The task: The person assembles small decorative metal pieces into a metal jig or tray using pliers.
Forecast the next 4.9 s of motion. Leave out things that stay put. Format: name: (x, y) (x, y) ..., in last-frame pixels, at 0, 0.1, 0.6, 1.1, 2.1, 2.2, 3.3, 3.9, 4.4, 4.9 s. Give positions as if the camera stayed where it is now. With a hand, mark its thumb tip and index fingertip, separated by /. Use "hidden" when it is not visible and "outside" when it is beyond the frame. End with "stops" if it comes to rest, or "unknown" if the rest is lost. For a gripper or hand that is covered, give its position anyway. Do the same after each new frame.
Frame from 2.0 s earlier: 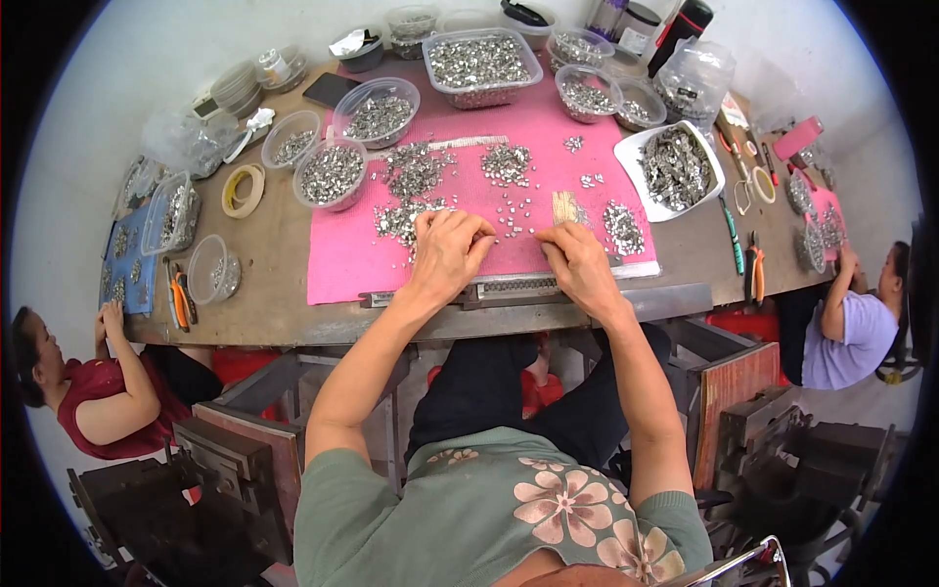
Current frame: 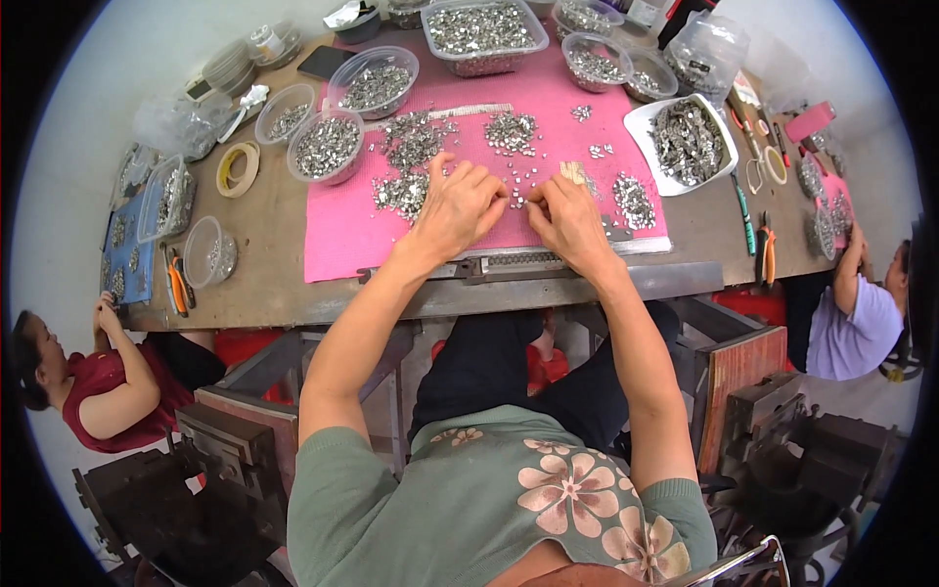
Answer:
dark slotted metal jig: (521, 266) (521, 266) (503, 270) (519, 265) (507, 269) (508, 269) (506, 267) (520, 266) stops
left hand: (500, 202)/(499, 194) (493, 225)/(492, 218) (487, 266)/(488, 256) (512, 264)/(498, 243) (497, 255)/(502, 240) (498, 255)/(502, 240) (499, 179)/(497, 169) (502, 179)/(499, 173) (503, 179)/(500, 173) (508, 197)/(506, 189)
right hand: (532, 209)/(536, 202) (529, 229)/(534, 221) (513, 263)/(515, 253) (522, 214)/(524, 205) (523, 256)/(524, 250) (524, 259)/(524, 253) (532, 249)/(534, 247) (525, 200)/(530, 196) stops

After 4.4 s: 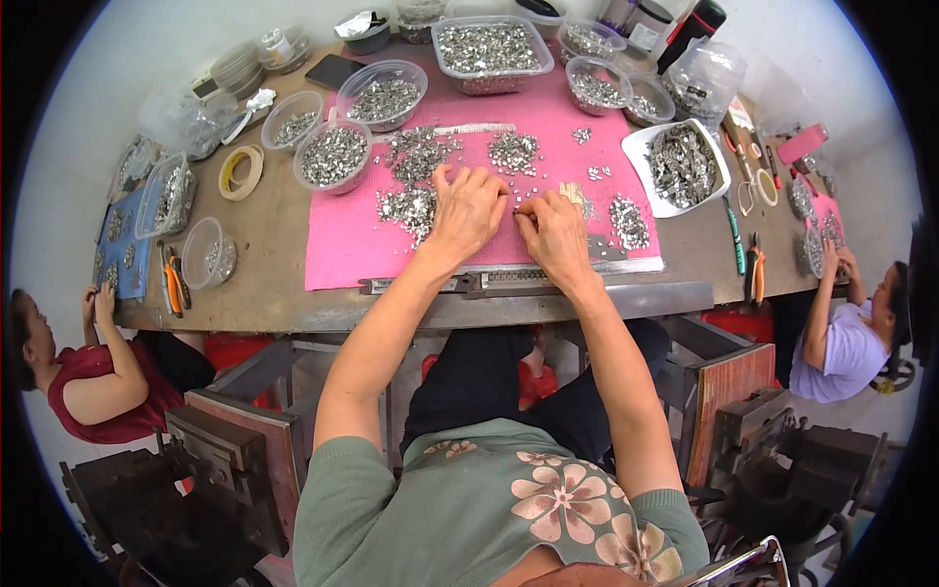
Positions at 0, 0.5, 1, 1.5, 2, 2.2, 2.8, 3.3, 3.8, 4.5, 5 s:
dark slotted metal jig: (515, 282) (515, 282) (515, 282) (532, 283) (519, 280) (519, 280) (519, 280) (519, 280) (519, 280) (540, 280) (536, 280)
left hand: (504, 197)/(502, 191) (508, 215)/(507, 207) (516, 246)/(514, 238) (519, 276)/(521, 266) (519, 228)/(517, 195) (501, 256)/(509, 227) (499, 232)/(495, 224) (501, 215)/(499, 207) (515, 231)/(513, 225) (526, 279)/(530, 268) (519, 274)/(525, 264)
right hand: (522, 218)/(526, 212) (524, 220)/(528, 214) (542, 250)/(546, 245) (544, 278)/(544, 270) (535, 224)/(532, 194) (543, 256)/(530, 233) (530, 217)/(535, 209) (528, 225)/(532, 220) (543, 233)/(545, 228) (558, 267)/(559, 259) (515, 219)/(523, 215)

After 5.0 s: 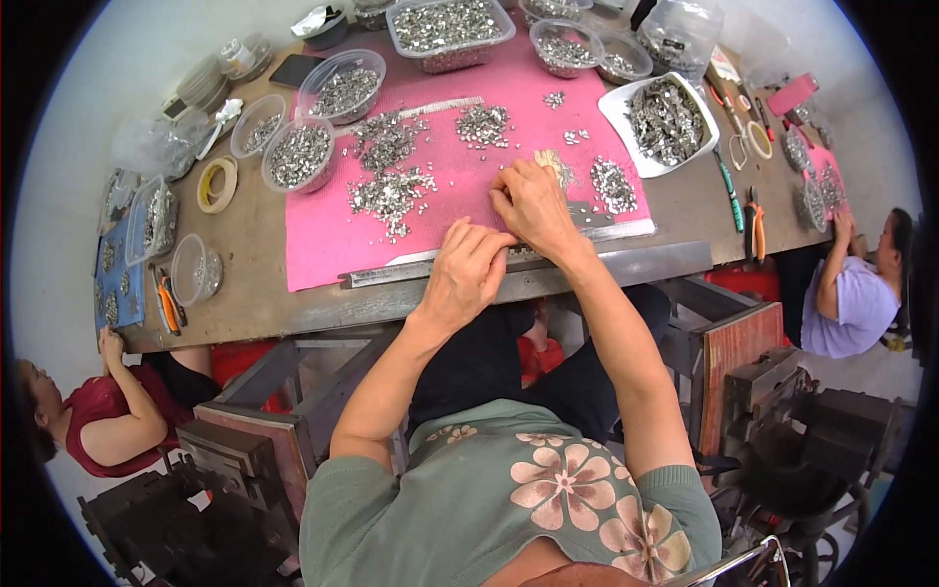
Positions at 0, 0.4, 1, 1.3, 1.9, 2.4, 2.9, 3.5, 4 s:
dark slotted metal jig: (522, 255) (526, 258) (527, 256) (532, 254) (508, 256) (542, 253) (535, 261) (529, 269) (503, 274)
thin sliding metal strip: (390, 274) (390, 274) (390, 274) (390, 274) (395, 271) (525, 250) (520, 256) (519, 261) (496, 268)
left hand: (503, 251)/(508, 240) (508, 252)/(511, 241) (515, 248)/(508, 240) (520, 247)/(513, 239) (377, 281)/(359, 261) (521, 276)/(524, 245) (508, 273)/(515, 245) (502, 264)/(505, 244) (432, 143)/(427, 140)
right hand: (494, 195)/(503, 189) (500, 195)/(504, 191) (518, 205)/(521, 199) (548, 240)/(549, 237) (552, 240)/(552, 233) (581, 242)/(584, 227) (570, 282)/(574, 258) (577, 146)/(576, 141) (555, 107)/(562, 107)

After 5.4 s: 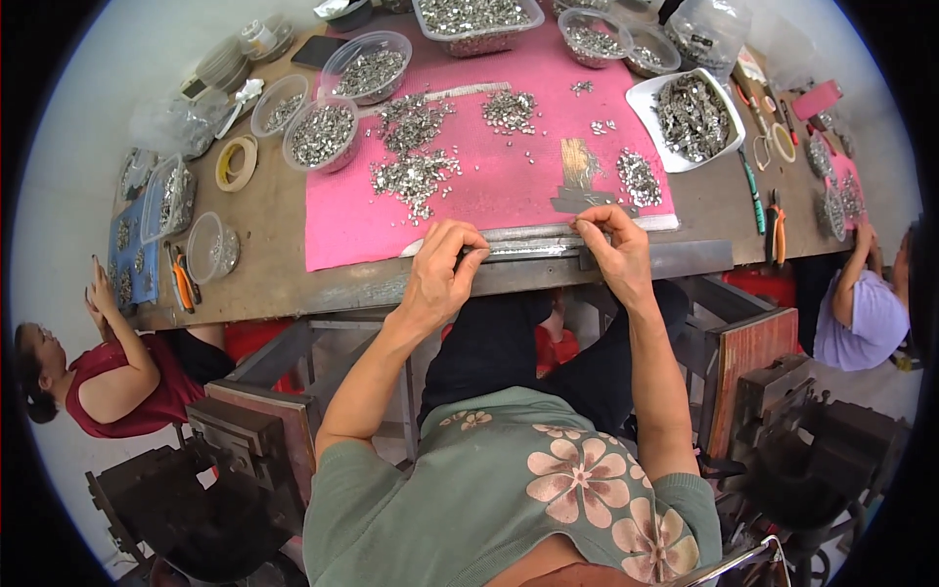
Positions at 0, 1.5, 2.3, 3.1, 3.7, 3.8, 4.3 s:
left hand: (479, 251)/(477, 245) (489, 259)/(490, 245) (504, 104)/(505, 87) (522, 183)/(524, 173) (520, 197)/(514, 189) stops
right hand: (578, 226)/(577, 220) (571, 249)/(573, 242) (527, 105)/(527, 97) (556, 200)/(561, 195) (561, 203)/(561, 197) (562, 204)/(563, 198) (566, 212)/(569, 208)

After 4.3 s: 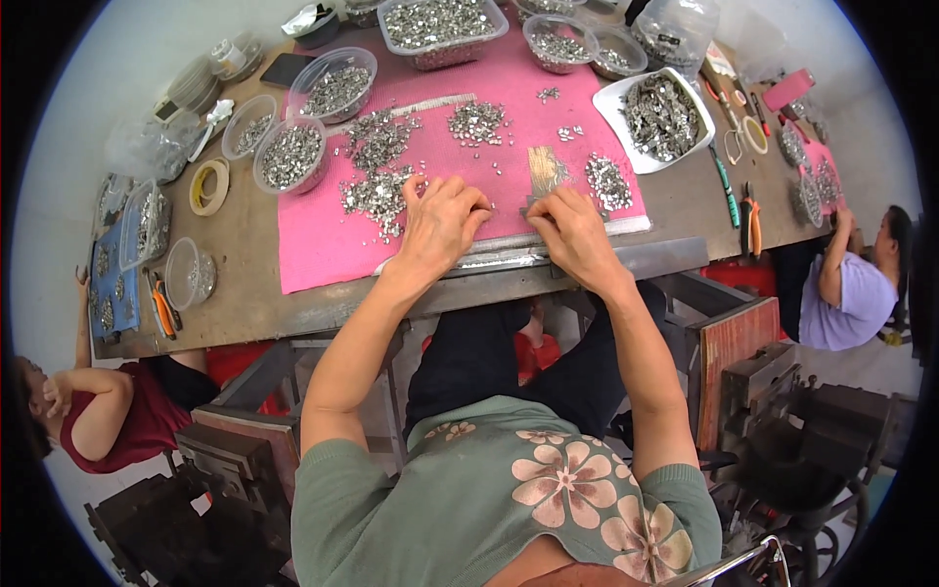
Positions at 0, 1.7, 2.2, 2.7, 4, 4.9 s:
dark slotted metal jig: (502, 266) (535, 262) (509, 262) (525, 265) (518, 261) (530, 262)
thin sliding metal strip: (494, 263) (494, 263) (494, 263) (517, 257) (513, 254) (524, 254)
left hand: (485, 213)/(481, 207) (517, 266)/(520, 254) (488, 208)/(486, 202) (505, 245)/(503, 240) (513, 268)/(512, 238) (514, 268)/(514, 243)
right hand: (536, 221)/(539, 216) (559, 248)/(554, 240) (557, 231)/(553, 224) (539, 185)/(540, 181) (542, 258)/(547, 253) (558, 217)/(553, 209)

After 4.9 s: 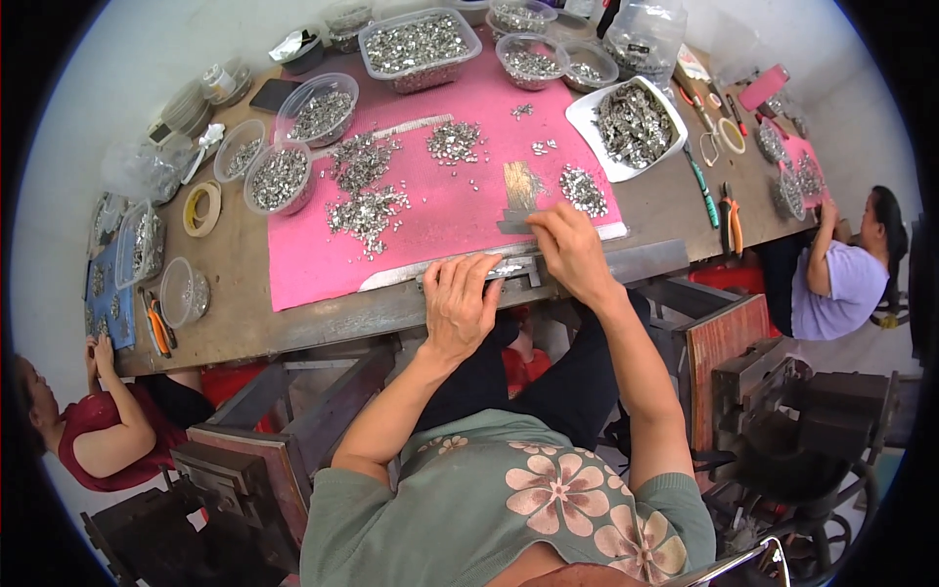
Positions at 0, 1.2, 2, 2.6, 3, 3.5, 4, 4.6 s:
right hand: (536, 229)/(531, 221) (513, 212)/(521, 208) (514, 267)/(516, 263) (515, 271)/(512, 262) (546, 202)/(549, 199) (520, 250)/(522, 246) (511, 268)/(515, 262) (512, 269)/(514, 262)

